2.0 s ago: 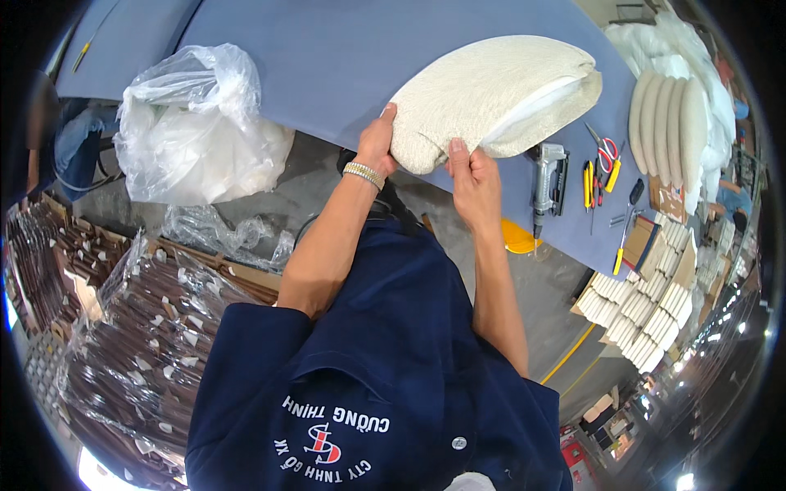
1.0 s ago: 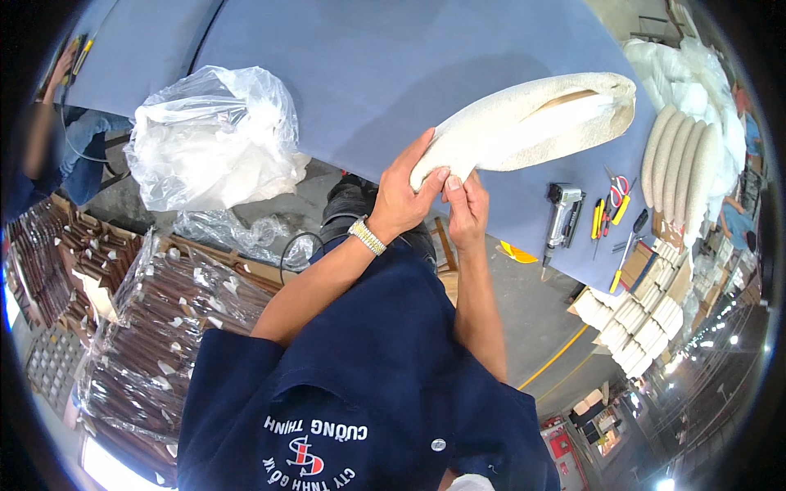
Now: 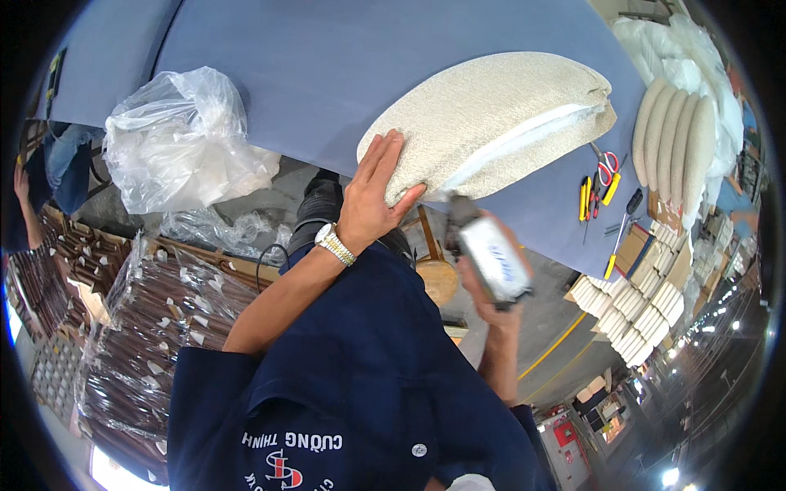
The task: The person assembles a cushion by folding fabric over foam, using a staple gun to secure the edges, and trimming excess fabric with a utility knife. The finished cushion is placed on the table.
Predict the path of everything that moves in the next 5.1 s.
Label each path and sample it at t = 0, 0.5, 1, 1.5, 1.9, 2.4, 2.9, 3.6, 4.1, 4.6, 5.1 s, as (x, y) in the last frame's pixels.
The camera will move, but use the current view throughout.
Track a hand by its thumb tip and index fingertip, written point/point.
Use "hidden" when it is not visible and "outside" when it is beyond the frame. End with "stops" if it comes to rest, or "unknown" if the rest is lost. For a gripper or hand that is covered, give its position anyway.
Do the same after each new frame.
cream fabric-covered cushion: (489, 123) (485, 123) (482, 119) (487, 124) (487, 133) (481, 133) (463, 120) (475, 153) (474, 160) (462, 171) (460, 167)
silver pneumatic staple gun: (491, 255) (454, 241) (444, 239) (462, 252) (547, 207) stops
left hand: (415, 188)/(398, 135) (409, 203)/(405, 141) (398, 211)/(412, 144) (412, 208)/(420, 143) (409, 211)/(406, 147) (389, 207)/(403, 157) (362, 192)/(389, 151) (453, 163)/(441, 113) (466, 187)/(461, 127) (416, 129)/(407, 109) (466, 85)/(454, 78)
right hand: (466, 261)/(486, 221) (434, 256)/(449, 205) (431, 248)/(440, 199) (449, 259)/(465, 218) (540, 211)/(556, 199) (566, 135)/(538, 142) (530, 147)/(511, 138) (517, 164)/(509, 158) (518, 164)/(505, 160) (547, 157)/(519, 169) (541, 171)/(513, 184)

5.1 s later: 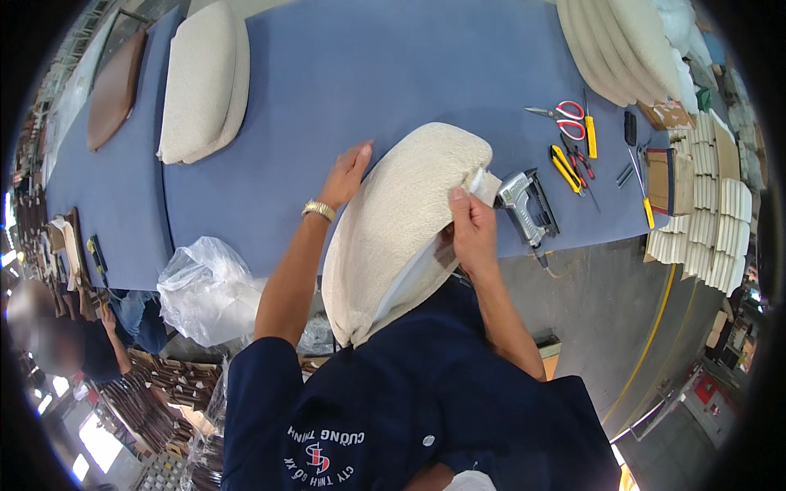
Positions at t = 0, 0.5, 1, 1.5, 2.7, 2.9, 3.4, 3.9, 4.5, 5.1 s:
cream fabric-covered cushion: (398, 228) (400, 229) (387, 240) (403, 247) (426, 237) (424, 242) stops
silver pneumatic staple gun: (526, 206) (526, 206) (526, 206) (526, 206) (515, 199) (518, 196) (520, 264) (511, 268) (507, 273) (498, 275)
left hand: (370, 156)/(371, 150) (382, 171)/(368, 163) (359, 179)/(357, 178) (421, 173)/(423, 156) (460, 231)/(453, 187) (466, 232)/(456, 189) (467, 239)/(461, 192) (460, 247)/(464, 193) (454, 249)/(463, 194) (455, 253)/(463, 193)
right hand: (459, 190)/(446, 218) (474, 221)/(457, 221) (448, 169)/(436, 205) (466, 202)/(453, 223) (517, 224)/(534, 198) (518, 223)/(533, 195) (505, 286)/(512, 259) (498, 281)/(502, 260) (495, 285)/(499, 265) (484, 287)/(493, 257)

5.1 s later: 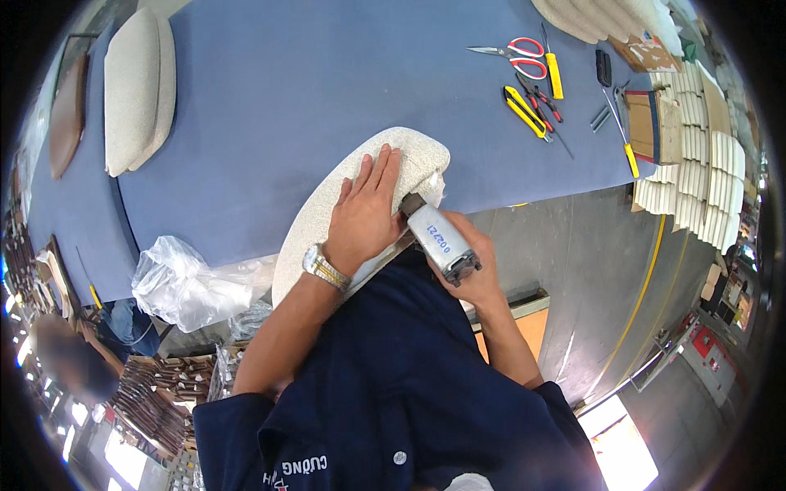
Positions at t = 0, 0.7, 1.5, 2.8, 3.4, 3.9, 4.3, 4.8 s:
silver pneumatic staple gun: (440, 239) (468, 222) (461, 213) (462, 212) (457, 209) (454, 203) (460, 210) (487, 146)
left hand: (395, 217)/(393, 149) (390, 202)/(418, 146) (383, 194)/(414, 146) (376, 193)/(401, 135) (378, 197)/(406, 140) (378, 197)/(407, 139) (387, 199)/(395, 140) (403, 210)/(385, 160)
right hand: (426, 253)/(433, 218) (444, 233)/(456, 200) (436, 230)/(447, 193) (431, 226)/(439, 196) (425, 228)/(434, 201) (428, 230)/(435, 193) (434, 227)/(442, 199) (479, 156)/(493, 143)

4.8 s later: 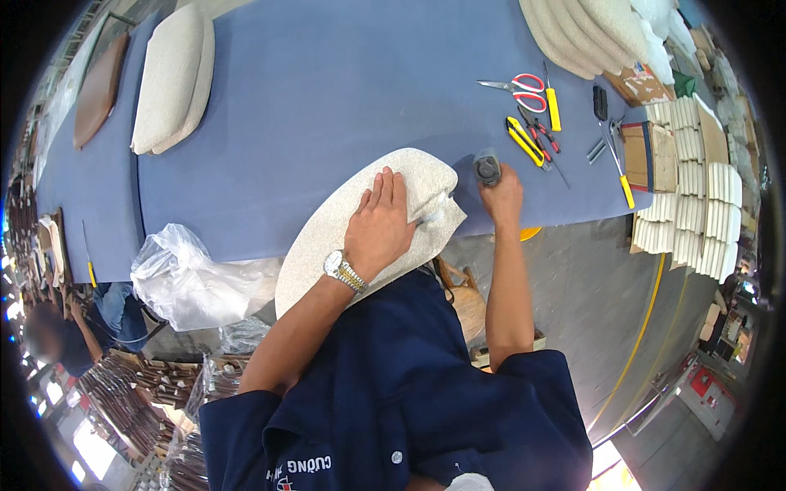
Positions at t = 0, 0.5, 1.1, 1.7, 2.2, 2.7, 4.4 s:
cream fabric-covered cushion: (366, 228) (365, 233) (357, 239) (351, 219) (362, 213) (361, 215) (387, 198)
silver pneumatic staple gun: (489, 169) (458, 193) (458, 193) (458, 193) (463, 185) (437, 220) (471, 201)
left hand: (408, 221)/(396, 173) (413, 214)/(397, 162) (382, 161)/(387, 148) (377, 194)/(376, 153) (389, 202)/(378, 156) (386, 210)/(379, 158) (428, 189)/(443, 131)
right hand: (481, 181)/(495, 171) (451, 204)/(450, 202) (402, 197)/(398, 204) (393, 192)/(379, 190) (459, 217)/(476, 187) (423, 247)/(432, 227) (449, 234)/(463, 208)

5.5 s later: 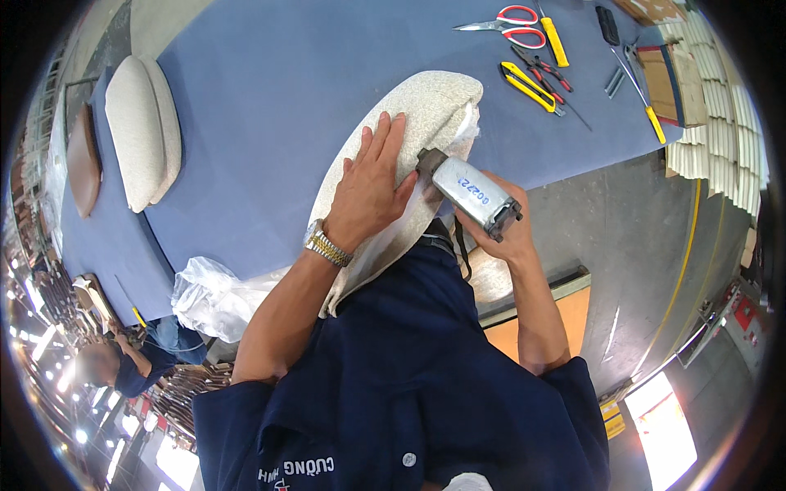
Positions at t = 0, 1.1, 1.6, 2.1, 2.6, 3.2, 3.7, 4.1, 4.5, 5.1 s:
silver pneumatic staple gun: (470, 193) (451, 200) (445, 202) (443, 201) (440, 211) (436, 221) (428, 229) (424, 224) (417, 237) (424, 229)
left hand: (413, 177)/(400, 116) (407, 183)/(397, 113) (412, 184)/(399, 112) (395, 201)/(373, 129) (386, 197)/(366, 137) (392, 202)/(370, 139) (387, 203)/(368, 138) (384, 203)/(369, 136) (387, 204)/(372, 136) (354, 178)/(351, 145)
right hand: (456, 211)/(461, 185) (440, 221)/(447, 194) (437, 223)/(442, 197) (434, 215)/(438, 190) (434, 227)/(439, 201) (432, 240)/(435, 213) (424, 245)/(428, 217) (420, 243)/(425, 215) (418, 254)/(419, 223) (420, 243)/(424, 209)

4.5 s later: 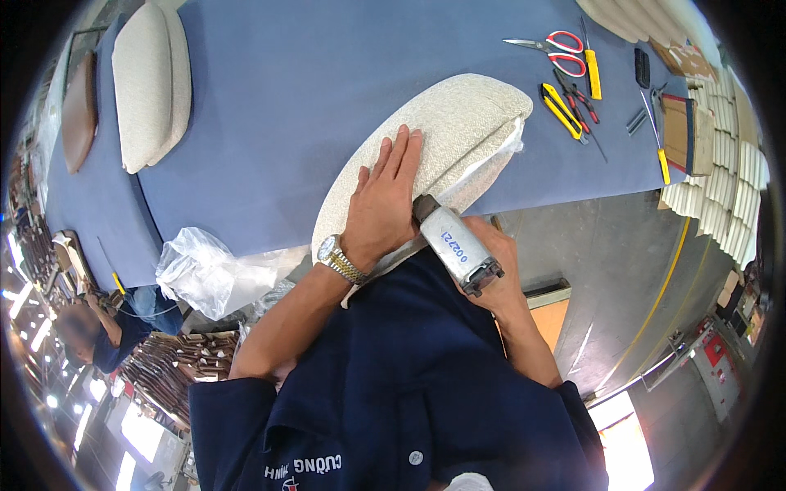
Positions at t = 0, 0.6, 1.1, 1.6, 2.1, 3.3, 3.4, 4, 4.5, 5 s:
cream fabric-covered cushion: (420, 169) (408, 183) (409, 176) (404, 176) (405, 180) (414, 178) (414, 173) (414, 172) (412, 173) (406, 173)
silver pneumatic staple gun: (456, 244) (462, 227) (455, 234) (457, 204) (479, 196) (454, 245) (450, 243) (439, 253) (432, 258) (422, 266)
left hand: (414, 202)/(414, 132) (384, 170)/(381, 134) (404, 214)/(381, 151) (404, 199)/(382, 135) (381, 148)/(378, 119) (400, 225)/(385, 164) (396, 225)/(384, 163) (393, 225)/(381, 162) (384, 222)/(373, 159) (392, 231)/(378, 158)
right hand: (444, 258)/(449, 227) (444, 246)/(453, 214) (442, 251)/(448, 218) (440, 230)/(448, 194) (457, 223)/(467, 203) (441, 257)/(446, 230) (438, 259)/(444, 227) (430, 270)/(434, 232) (424, 276)/(428, 239) (414, 281)/(419, 244)

